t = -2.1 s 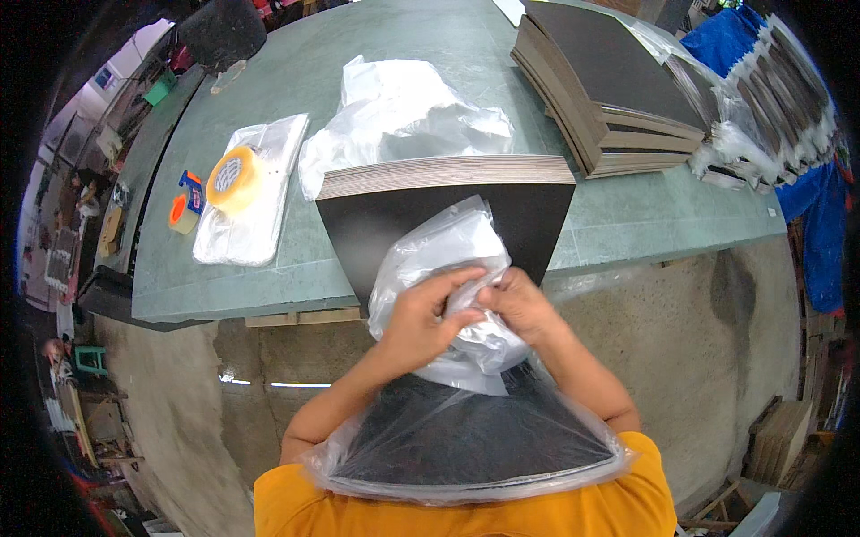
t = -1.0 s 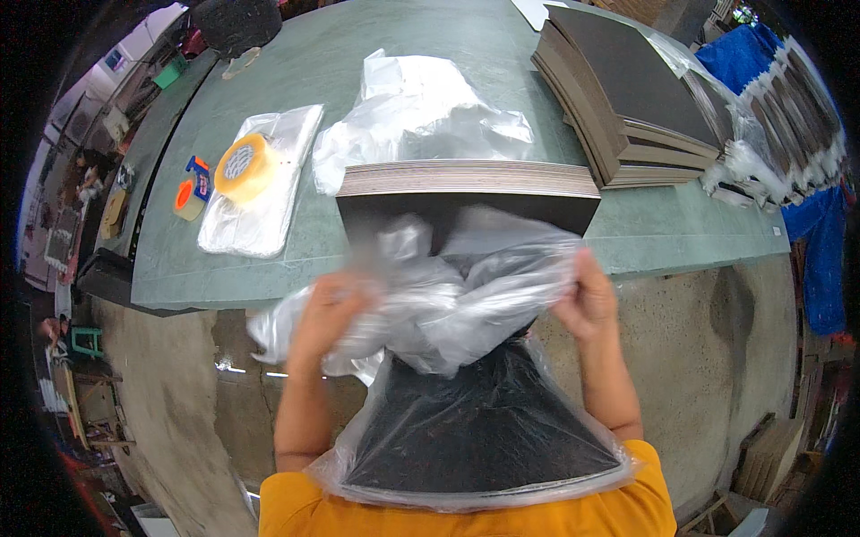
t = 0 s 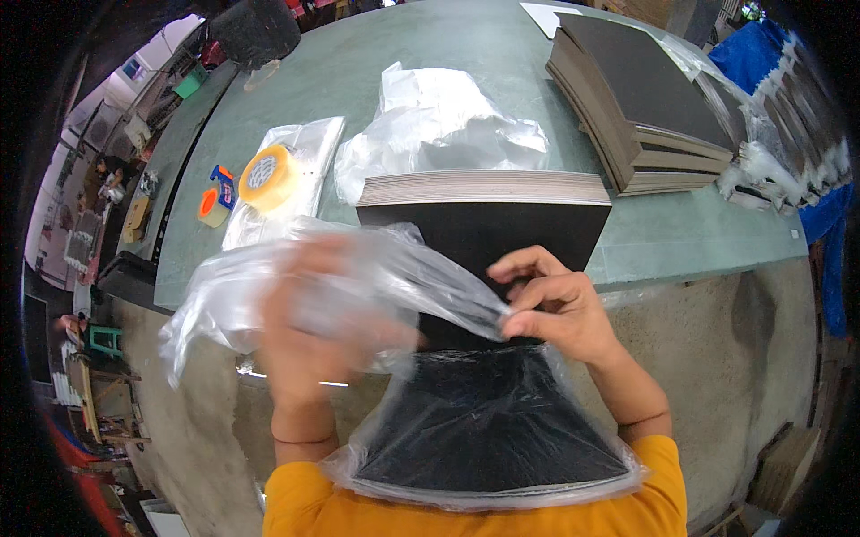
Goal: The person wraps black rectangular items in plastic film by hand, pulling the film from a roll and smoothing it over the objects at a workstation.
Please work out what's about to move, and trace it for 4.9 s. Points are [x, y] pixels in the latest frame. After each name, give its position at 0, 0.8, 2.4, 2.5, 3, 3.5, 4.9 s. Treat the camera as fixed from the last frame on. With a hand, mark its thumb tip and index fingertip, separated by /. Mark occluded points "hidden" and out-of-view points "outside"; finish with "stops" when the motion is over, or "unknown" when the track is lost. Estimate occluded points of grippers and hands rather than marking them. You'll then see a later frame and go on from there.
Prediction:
bunch of clear plastic bags: [235, 293] [358, 340] [320, 384] [326, 393] [354, 376] [368, 351] [384, 371]
black and white board: [481, 258] [481, 258] [477, 358] [482, 368] [476, 431] stops
clear plastic bag: [430, 282] [457, 366] [484, 358] [489, 369] [477, 439] stops
left hand: [390, 314]/[373, 280] [389, 388]/[413, 374] [333, 342]/[337, 294] [343, 350]/[359, 311] [372, 345]/[371, 333] [479, 350]/[475, 345] [434, 281]/[417, 268]
right hand: [528, 320]/[528, 312] [522, 412]/[510, 402] [635, 347]/[616, 323] [613, 363]/[589, 341] [581, 336]/[576, 332] [489, 386]/[482, 368] [526, 322]/[532, 329]

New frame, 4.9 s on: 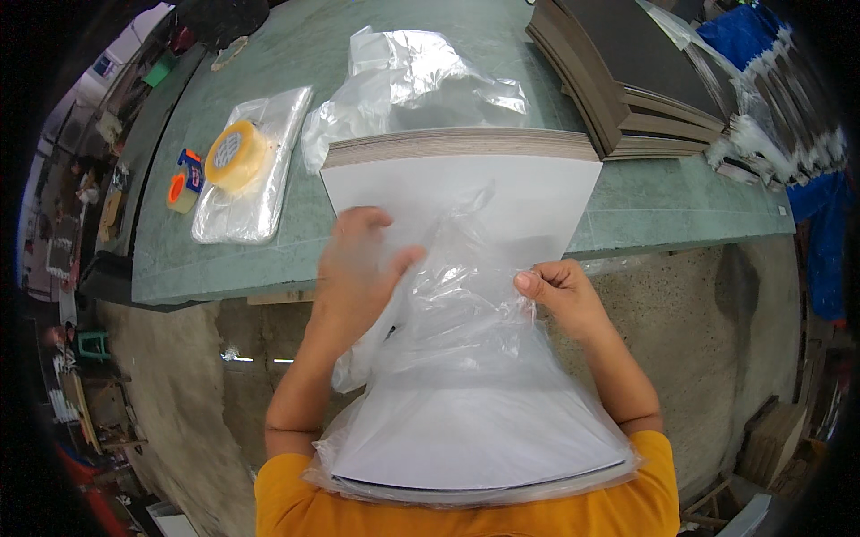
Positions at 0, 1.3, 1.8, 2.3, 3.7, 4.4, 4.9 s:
bunch of clear plastic bags: [363, 352] [311, 280] [315, 308] [321, 296] [395, 306] [457, 313] [432, 346]
black and white board: [461, 228] [461, 228] [461, 228] [454, 251] [478, 420] stops
clear plastic bag: [464, 289] [540, 344] [507, 313] [450, 230] [478, 431] stops
left hand: [413, 251]/[394, 238] [405, 343]/[426, 336] [396, 372]/[386, 361] [296, 240]/[311, 185] [504, 312]/[498, 255] [435, 281]/[446, 247] [505, 321]/[507, 249]
right hand: [513, 292]/[520, 300] [535, 409]/[504, 403] [619, 260]/[620, 239] [626, 242]/[614, 195] [469, 336]/[460, 311] [523, 329]/[516, 276] [501, 304]/[515, 299]

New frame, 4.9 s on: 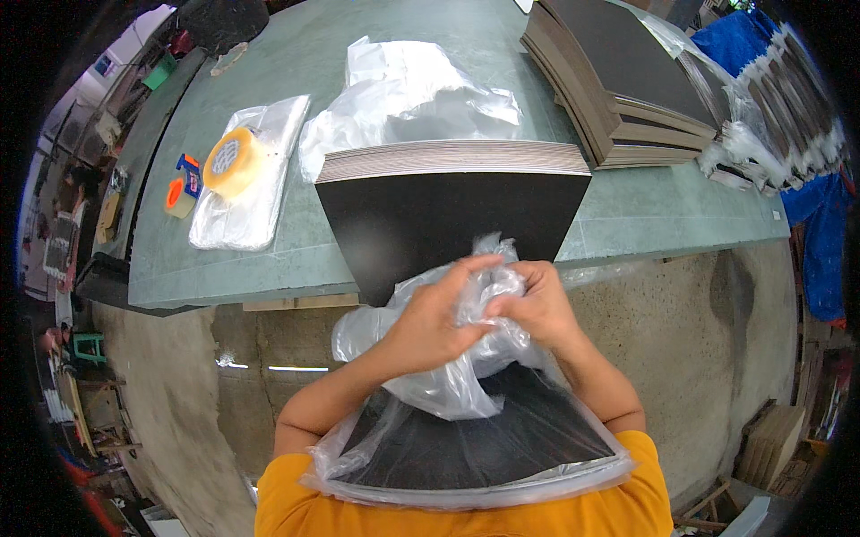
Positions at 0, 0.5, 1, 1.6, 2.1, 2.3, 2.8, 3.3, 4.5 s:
bunch of clear plastic bags: [423, 352] [331, 321] [348, 309] [359, 323] [324, 317] [327, 318] [370, 378] [300, 320] [307, 348]
black and white board: [453, 231] [453, 231] [453, 231] [453, 231] [453, 231] [453, 231] [453, 231] [453, 231] [456, 310]
clear plastic bag: hidden [527, 291] [479, 315] [497, 310] [450, 257] [494, 335] [463, 368] [472, 301] [454, 313]
left hand: [494, 327]/[495, 257] [285, 293]/[283, 285] [425, 295]/[432, 281] [490, 312]/[462, 297] [314, 244]/[306, 239] [491, 370]/[486, 336] [419, 344]/[433, 328] [396, 353]/[394, 344] [312, 307]/[327, 280]
right hand: [490, 311]/[505, 306] [621, 256]/[612, 257] [524, 288]/[515, 294] [498, 316]/[503, 317] [529, 300]/[525, 308] [529, 317]/[529, 273] [504, 369]/[483, 367] [557, 319]/[548, 300] [597, 309]/[577, 285]

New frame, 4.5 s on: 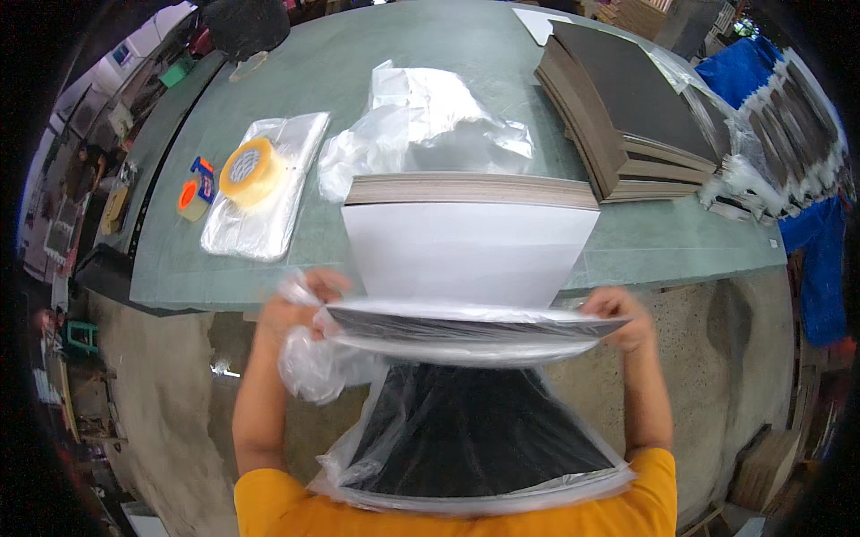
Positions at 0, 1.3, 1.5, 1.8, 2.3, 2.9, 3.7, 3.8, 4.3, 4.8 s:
bunch of clear plastic bags: [320, 360] [379, 336] [398, 320] [431, 360] [420, 334] [383, 343] [359, 303] [364, 317] [379, 321] [361, 364]
black and white board: [468, 330] [473, 435] stops
clear plastic bag: [468, 333] [472, 444] stops
clear plastic bag: hidden hidden hidden hidden [487, 331] [460, 384] [482, 334] [514, 299] [517, 340] [634, 336]
left hand: [328, 320]/[343, 296] [453, 294]/[460, 294] [371, 233]/[379, 247] [472, 316]/[471, 304] [395, 289]/[403, 295] [470, 331]/[451, 323] [450, 256]/[437, 241] [509, 291]/[495, 268] [507, 309]/[496, 300] [435, 418]/[461, 409]
right hand: [598, 334]/[580, 312] [460, 353]/[454, 345] [501, 368]/[485, 349] [482, 339]/[480, 336] [533, 319]/[534, 316] [500, 391]/[487, 396] [532, 298]/[513, 300] [539, 292]/[515, 297] [545, 351]/[540, 348] [725, 294]/[725, 284]

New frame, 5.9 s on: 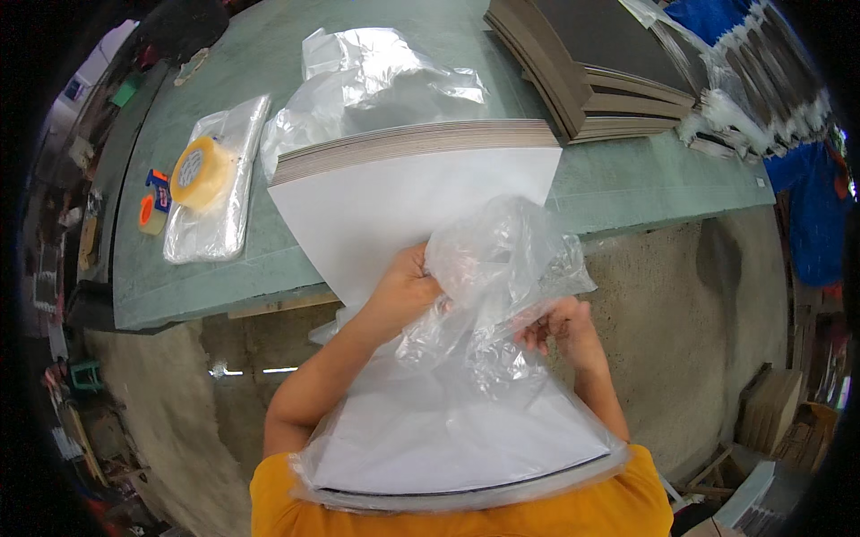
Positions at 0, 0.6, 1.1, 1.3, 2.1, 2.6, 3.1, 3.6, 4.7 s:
bunch of clear plastic bags: [370, 329] [298, 320] [334, 313] [320, 308] [278, 282] [346, 363] [299, 302] [283, 300] [279, 340]
black and white board: [419, 226] [419, 226] [419, 226] [419, 226] [419, 226] [419, 226] [419, 226] [419, 226] [392, 265]
clear plastic bag: [494, 289] [454, 273] [454, 285] [451, 289] [512, 281] [474, 343] [473, 341] [484, 279] [389, 248]
left hand: [463, 277]/[469, 272] [407, 269]/[390, 252] [343, 301]/[348, 273] [306, 272]/[309, 272] [462, 350]/[479, 322] [414, 339]/[413, 327] [417, 346]/[410, 346] [377, 321]/[375, 307] [261, 286]/[263, 263]
right hand: [542, 301]/[525, 329] [456, 294]/[454, 288] [511, 264]/[504, 255] [513, 263]/[505, 261] [526, 319]/[533, 282] [490, 410]/[488, 408] [571, 351]/[568, 345] [586, 284]/[582, 275] [601, 200]/[595, 168]

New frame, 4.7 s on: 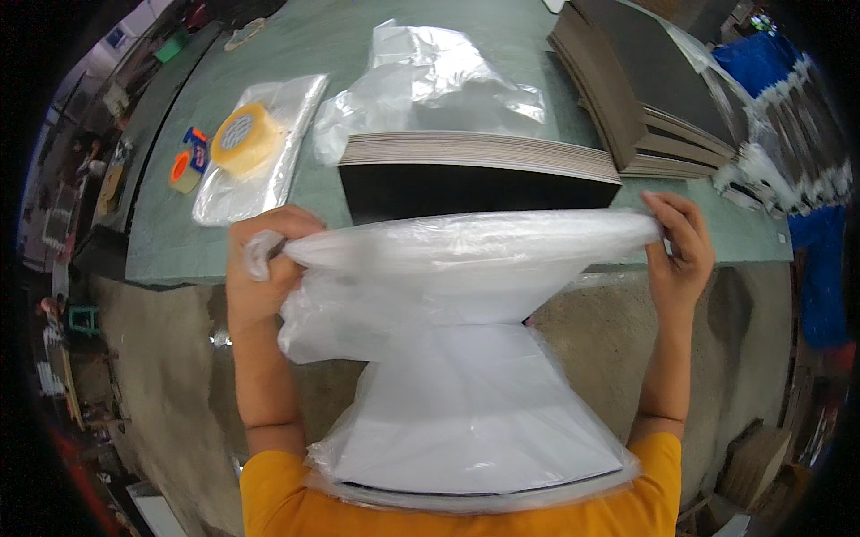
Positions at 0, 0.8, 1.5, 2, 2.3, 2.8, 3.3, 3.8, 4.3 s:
bunch of clear plastic bags: [320, 322] [324, 343] [423, 322] [421, 339] [388, 334] [401, 324] [337, 297] [400, 321] [343, 301]
black and white board: [464, 266] [477, 425] stops
clear plastic bag: [470, 248] [477, 434] stops
clear plastic bag: hidden hidden hidden [481, 292] [460, 334] [482, 322] [472, 303] [468, 347] [499, 314]
left hand: [311, 264]/[316, 240] [357, 313]/[359, 291] [465, 246]/[485, 232] [467, 268]/[452, 258] [454, 270]/[432, 263] [471, 283]/[439, 263] [482, 338]/[475, 302] [469, 280]/[478, 282] [423, 359]/[425, 350]
right hand: [646, 235]/[647, 205] [576, 314]/[568, 308] [476, 321]/[472, 319] [498, 313]/[497, 270] [564, 339]/[513, 277] [523, 306]/[526, 306] [531, 298]/[529, 296] [500, 388]/[492, 383] [554, 340]/[550, 326]

